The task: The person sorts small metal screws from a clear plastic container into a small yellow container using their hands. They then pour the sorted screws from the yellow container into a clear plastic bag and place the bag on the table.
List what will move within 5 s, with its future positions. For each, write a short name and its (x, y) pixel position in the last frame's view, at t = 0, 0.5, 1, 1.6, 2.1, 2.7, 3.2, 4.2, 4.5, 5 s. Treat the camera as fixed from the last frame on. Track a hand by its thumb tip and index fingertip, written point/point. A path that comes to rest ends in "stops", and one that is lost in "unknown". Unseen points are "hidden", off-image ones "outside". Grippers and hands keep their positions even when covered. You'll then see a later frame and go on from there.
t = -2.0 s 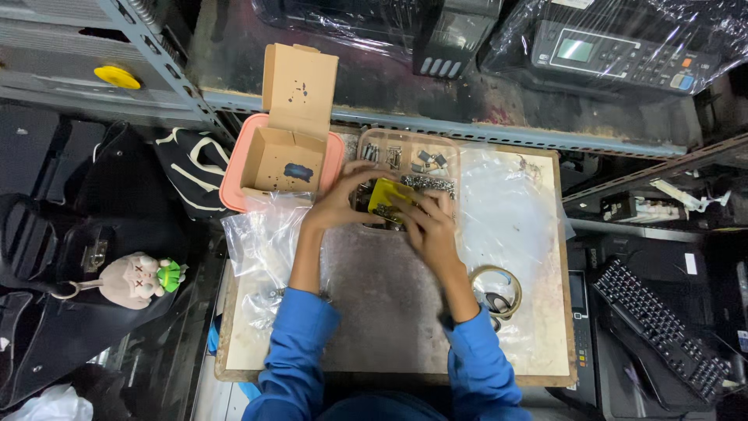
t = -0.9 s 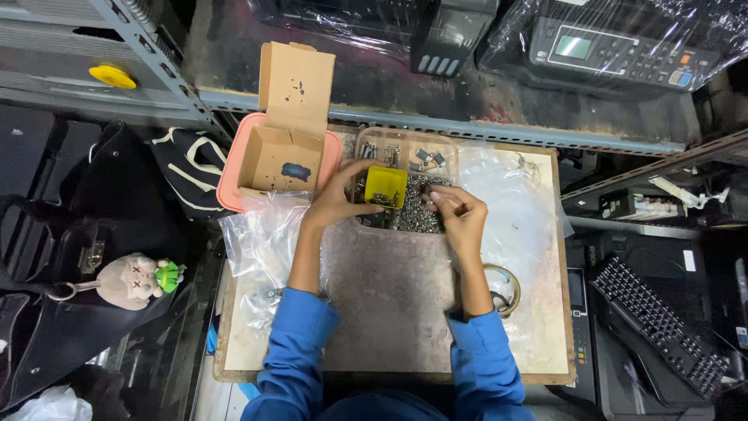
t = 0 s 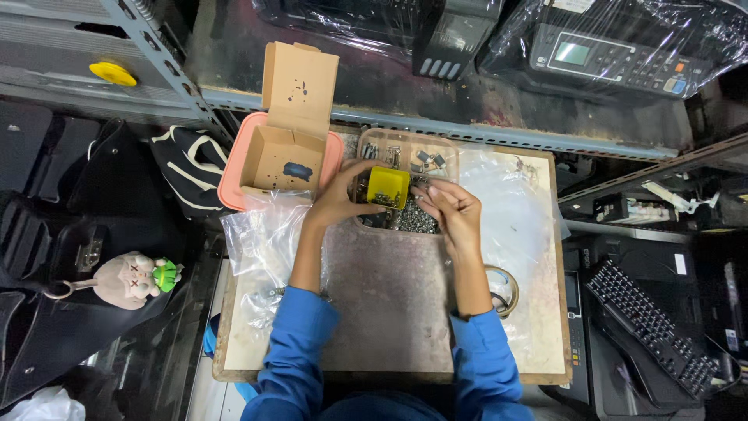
right hand: (430, 189)/(429, 181) (407, 179)/(408, 171) (413, 176)/(415, 168) (400, 178)/(400, 172) (406, 177)/(406, 170) (395, 180)/(391, 173) (393, 181)/(391, 176) (425, 211)/(420, 203) (427, 208)/(421, 205) (427, 207)/(423, 198)

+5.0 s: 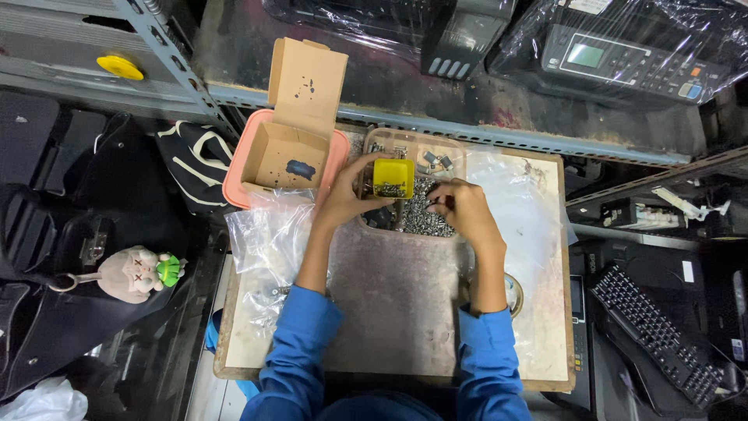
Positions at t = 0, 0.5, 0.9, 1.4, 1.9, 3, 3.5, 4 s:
small yellow container: (394, 179) (400, 192) (396, 181) (397, 183) (399, 192) stops
left hand: (393, 201)/(388, 157) (398, 215)/(397, 167) (397, 208)/(392, 159) (396, 208)/(394, 161) (397, 215)/(397, 169) (398, 220)/(399, 172) stops
right hand: (432, 210)/(428, 201) (431, 181)/(428, 179) (430, 219)/(425, 194) (426, 216)/(420, 204) (433, 204)/(425, 202) (437, 187)/(433, 177) (430, 192)/(432, 178) (410, 198)/(414, 185)

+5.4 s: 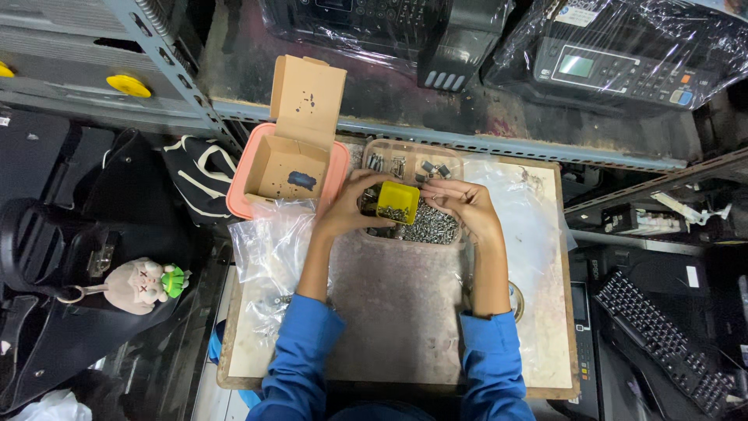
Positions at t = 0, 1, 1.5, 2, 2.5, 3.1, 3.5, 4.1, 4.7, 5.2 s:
right hand: (437, 202)/(431, 181) (420, 199)/(422, 183) (422, 222)/(416, 214) (434, 200)/(425, 203) (432, 211)/(427, 205) (432, 222)/(425, 213) (432, 222)/(425, 214) (435, 199)/(437, 182) (438, 200)/(438, 187) (403, 205)/(409, 187)

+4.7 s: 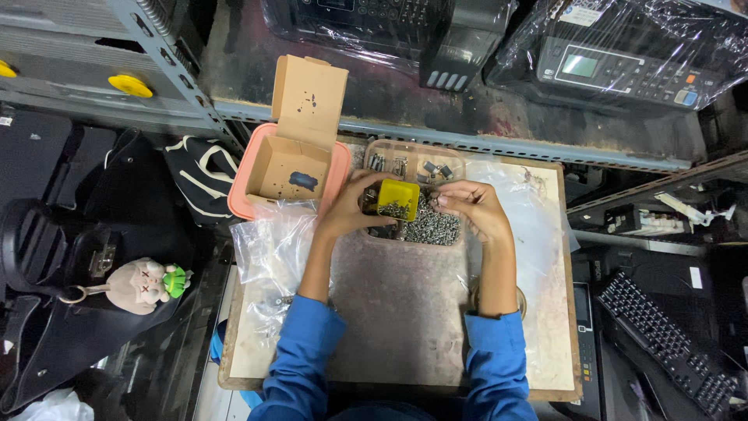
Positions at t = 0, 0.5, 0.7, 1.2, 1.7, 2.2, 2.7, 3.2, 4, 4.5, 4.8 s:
right hand: (440, 201)/(441, 188) (405, 205)/(412, 188) (405, 205)/(411, 188) (406, 203)/(415, 188) (403, 197)/(414, 188) (412, 195)/(420, 187) (415, 195)/(423, 186) (407, 195)/(414, 185) (422, 186)/(419, 187) (409, 205)/(401, 200) (540, 222)/(544, 209)

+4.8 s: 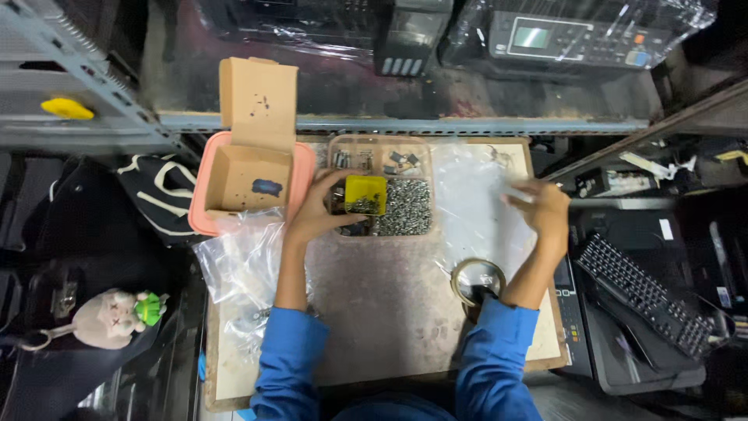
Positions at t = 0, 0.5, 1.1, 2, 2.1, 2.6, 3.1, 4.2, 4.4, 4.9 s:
small yellow container: (366, 195) (368, 196) (367, 193) (378, 199) (370, 197) (380, 207) (373, 206) (379, 203) (379, 206) (389, 223)
clear plastic bag: hidden (490, 215) (481, 210) (449, 218) (430, 233) (397, 267) (386, 260) (382, 261) (382, 268) (386, 282)
left hand: (364, 222)/(358, 174) (367, 222)/(363, 176) (367, 219)/(359, 173) (381, 230)/(371, 172) (373, 230)/(360, 168) (384, 235)/(377, 177) (375, 239)/(364, 176) (387, 235)/(373, 174) (385, 237)/(372, 177) (387, 252)/(398, 199)
right hand: (507, 199)/(510, 185) (533, 211)/(543, 206) (496, 178)/(509, 170) (413, 210)/(405, 212) (415, 242)/(403, 250) (388, 265)/(389, 267) (395, 251)/(396, 253) (402, 239)/(398, 245) (404, 245)/(410, 253) (406, 265)/(405, 265)

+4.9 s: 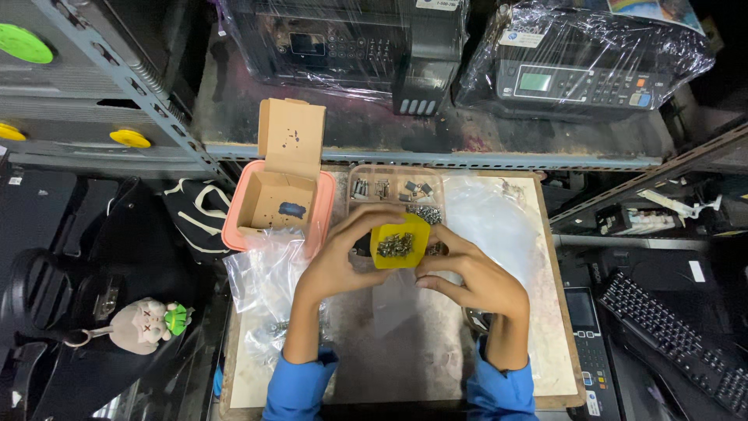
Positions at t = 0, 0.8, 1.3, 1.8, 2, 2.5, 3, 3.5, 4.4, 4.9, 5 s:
small yellow container: (400, 242) (415, 228) (419, 226) (418, 242) (422, 233) (414, 237) (421, 238) (419, 257) (385, 228) (493, 376) (515, 387)
clear plastic bag: (396, 297) (424, 310) (416, 304) (405, 315) (412, 308) (419, 298) (415, 289) (415, 301) (386, 271) (351, 294) (354, 309)
left hand: (397, 268)/(407, 219) (382, 232)/(382, 218) (390, 243)/(389, 236) (390, 245)/(391, 240) (381, 226)/(397, 220) (413, 241)/(401, 216) (413, 257)/(407, 217) (409, 270)/(408, 242) (381, 231)/(379, 205) (470, 372)/(487, 338) (482, 375)/(509, 357)
right hand: (415, 282)/(415, 283) (427, 243)/(427, 245) (431, 238)/(431, 242) (430, 252)/(430, 254) (433, 244)/(432, 244) (429, 247)/(428, 245) (431, 240)/(432, 250) (429, 262)/(429, 273) (401, 264)/(416, 194) (369, 270)/(385, 269) (363, 283)/(368, 286)

